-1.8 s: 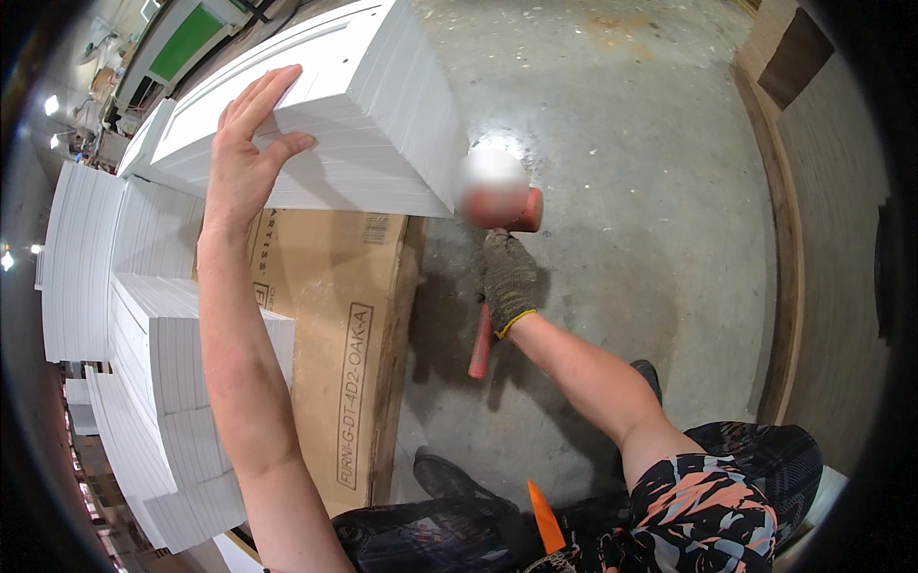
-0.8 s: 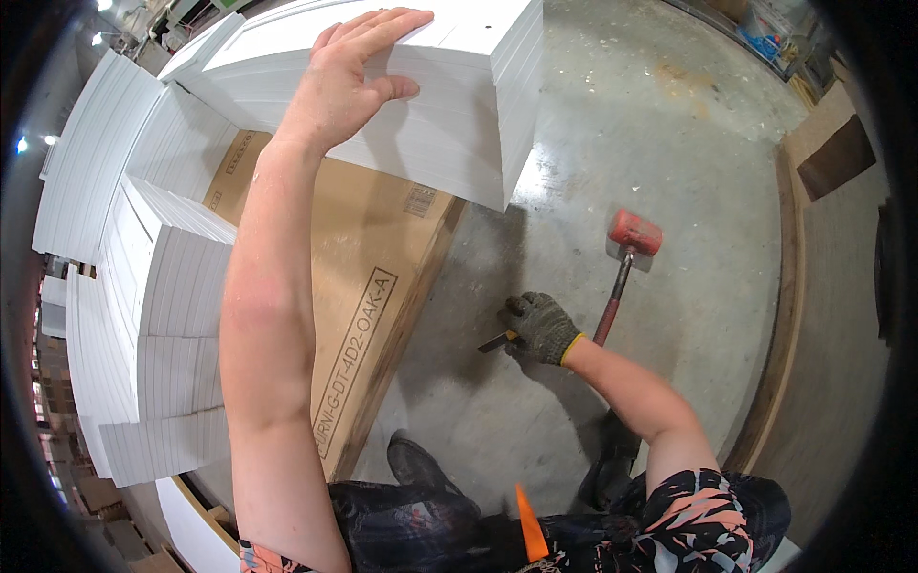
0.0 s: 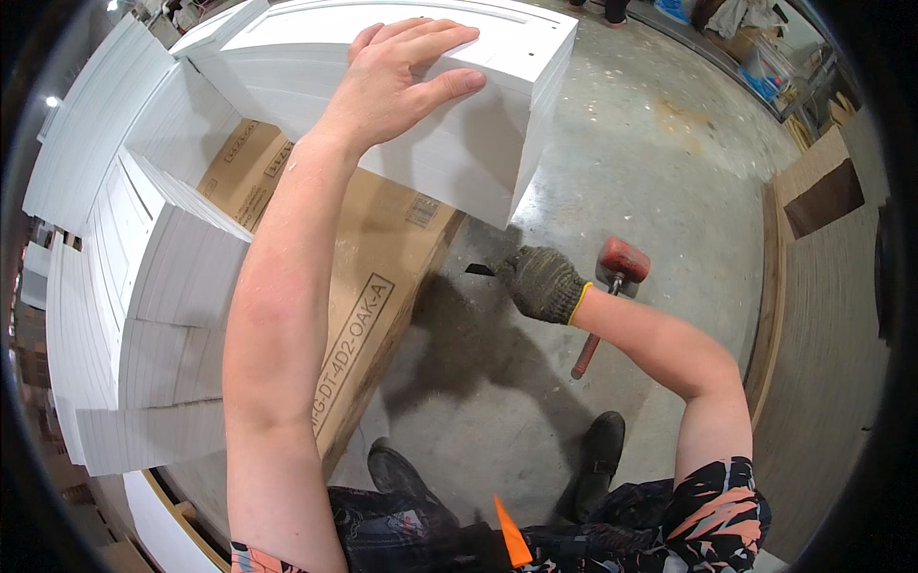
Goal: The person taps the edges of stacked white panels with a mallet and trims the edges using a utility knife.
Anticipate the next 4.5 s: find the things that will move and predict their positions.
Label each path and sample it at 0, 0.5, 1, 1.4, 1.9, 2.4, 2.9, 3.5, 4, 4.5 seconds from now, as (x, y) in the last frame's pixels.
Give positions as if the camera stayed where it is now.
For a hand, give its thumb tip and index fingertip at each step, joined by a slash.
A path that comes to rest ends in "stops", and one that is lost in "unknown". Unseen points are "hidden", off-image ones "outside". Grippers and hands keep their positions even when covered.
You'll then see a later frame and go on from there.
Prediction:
yellow and black utility knife: (493, 272) (519, 258) (517, 224) hidden hidden hidden (554, 189) (499, 238) (536, 206) (447, 149)
left hand: (477, 86)/(472, 38) (475, 73)/(467, 37) (482, 78)/(472, 35) (453, 52)/(464, 38) (456, 52)/(468, 38) (455, 53)/(470, 38) (453, 90)/(468, 28) (423, 100)/(506, 26) (428, 96)/(507, 26) (427, 92)/(506, 23)
right hand: (514, 284)/(497, 264) (535, 271)/(531, 263) (528, 233)/(535, 227) (590, 108)/(587, 82) (585, 109)/(582, 82) (600, 36)/(593, 18) (547, 209)/(554, 191) (483, 243)/(506, 229) (466, 168)/(486, 155) (366, 141)/(385, 120)

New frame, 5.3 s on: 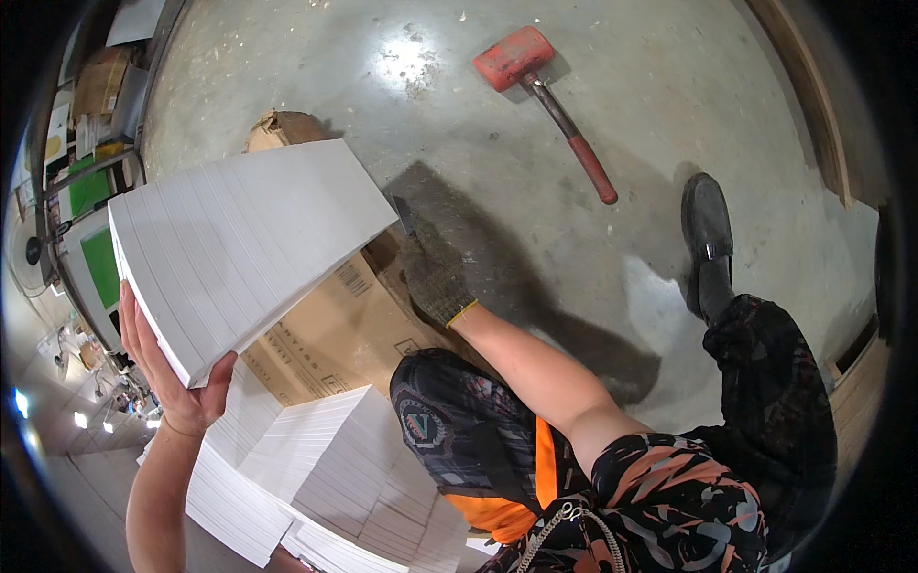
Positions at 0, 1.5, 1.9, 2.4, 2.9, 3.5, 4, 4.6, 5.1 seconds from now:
yellow and black utility knife: (406, 219) (413, 216) (402, 219) (236, 399) (204, 414) (356, 229) (185, 501) (424, 235) (345, 238)
left hand: (222, 350)/(136, 294) (217, 356)/(139, 302) (217, 357)/(143, 304) (214, 359)/(140, 309) (217, 359)/(144, 314) (224, 352)/(140, 297) (234, 345)/(142, 288) (245, 335)/(152, 289) (239, 320)/(148, 293)
right hand: (407, 243)/(410, 210) (413, 238)/(414, 208) (405, 245)/(407, 213) (289, 362)/(284, 350) (281, 371)/(274, 350) (286, 341)/(275, 319) (253, 484)/(224, 471) (449, 215)/(436, 205) (352, 195)/(321, 205)

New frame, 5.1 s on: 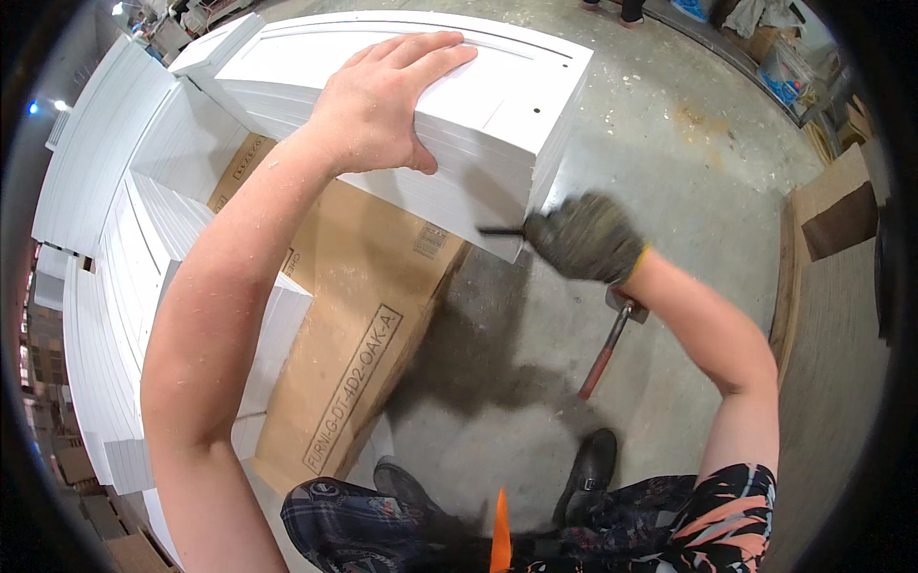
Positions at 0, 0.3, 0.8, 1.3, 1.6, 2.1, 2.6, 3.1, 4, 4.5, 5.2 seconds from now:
yellow and black utility knife: (515, 232) (503, 224) (514, 261) (520, 281) (515, 254) (518, 247) (519, 235) (519, 285) hidden hidden (515, 244)
right hand: (555, 228)/(542, 207) (557, 227)/(538, 203) (583, 165)/(561, 126) (538, 290)/(539, 276) (544, 252)/(541, 244) (545, 242)/(544, 230) (550, 232)/(543, 217) (541, 285)/(545, 277) (575, 161)/(560, 104) (584, 157)/(579, 107) (542, 229)/(543, 215)

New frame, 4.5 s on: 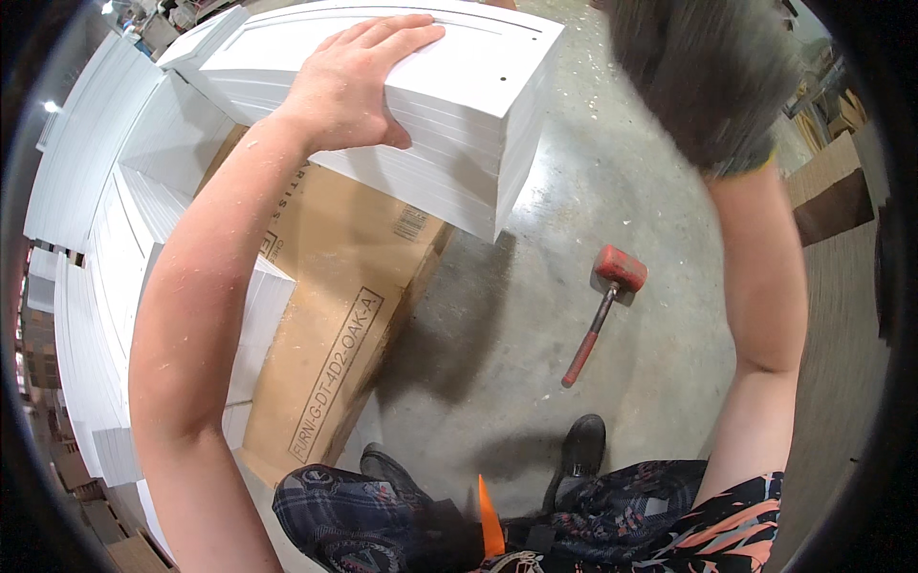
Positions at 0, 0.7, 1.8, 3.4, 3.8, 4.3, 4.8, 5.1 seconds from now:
yellow and black utility knife: hidden (492, 223) (495, 203) (491, 197) (485, 127) (473, 24) (497, 28) (497, 28)
left hand: (391, 128)/(447, 29) (388, 120)/(448, 26) (391, 118)/(442, 23) (394, 123)/(440, 29) (399, 126)/(434, 25) (394, 126)/(410, 29) (386, 125)/(410, 27) (383, 121)/(423, 24)
right hand: (554, 129)/(547, 79) (519, 208)/(519, 193) (532, 185)/(536, 177) (535, 190)/(535, 179) outside (481, 41)/(494, 7) (472, 253)/(507, 216) (431, 84)/(512, 15)

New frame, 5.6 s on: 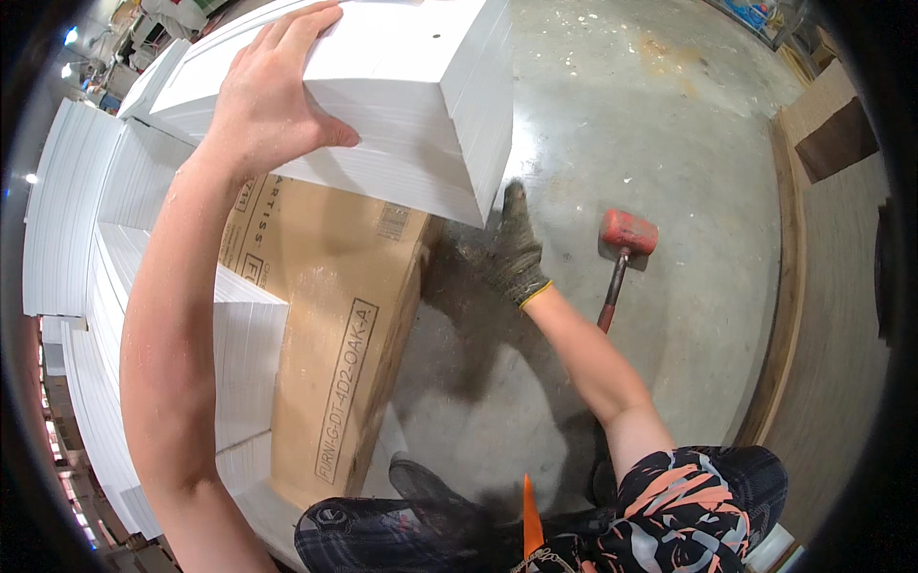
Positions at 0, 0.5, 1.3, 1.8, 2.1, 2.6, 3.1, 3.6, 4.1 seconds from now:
left hand: (332, 133)/(347, 11) (335, 125)/(350, 9) (435, 254)/(398, 243) (470, 211)/(448, 233) (470, 215)/(455, 238) (467, 222)/(455, 217) (470, 237)/(459, 232) (476, 230)/(460, 219) (475, 227)/(459, 222)
right hand: (461, 239)/(495, 190) (458, 206)/(510, 163) (644, 342)/(641, 336) (631, 330)/(623, 321) stops

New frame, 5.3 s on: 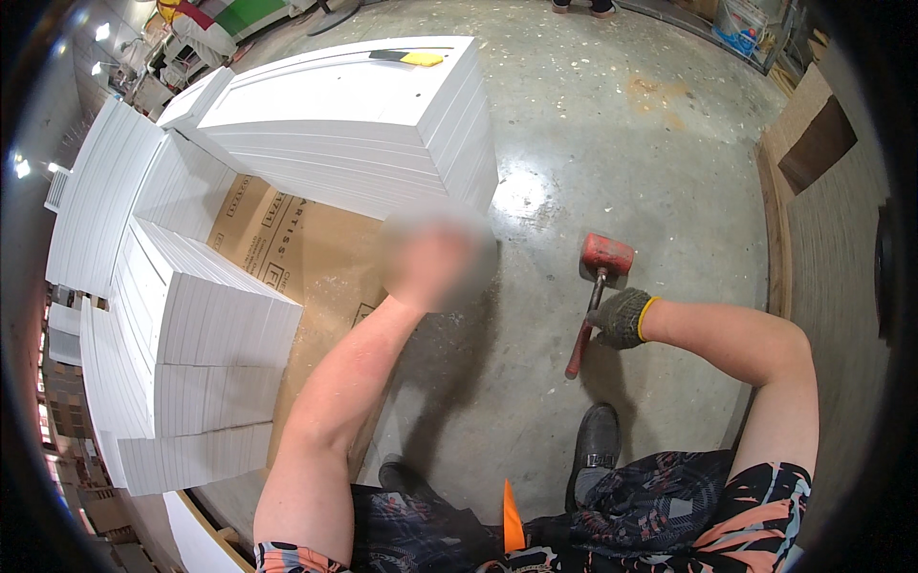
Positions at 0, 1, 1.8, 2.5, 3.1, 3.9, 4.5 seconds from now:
red rubber mallet: (600, 282) (601, 158) (543, 205) (517, 209) (525, 174) (496, 219) (490, 231)
left hand: (472, 236)/(454, 242) (360, 100)/(373, 83) (347, 99)/(367, 84) (350, 98)/(369, 86) (351, 98)/(370, 87) (343, 100)/(364, 86) (339, 101)/(364, 86)
right hand: (605, 337)/(604, 328) (583, 188)/(590, 193) (501, 228)/(519, 202) (479, 228)/(498, 213) (481, 196)/(501, 184) (475, 241)/(492, 219) (475, 254)/(489, 228)

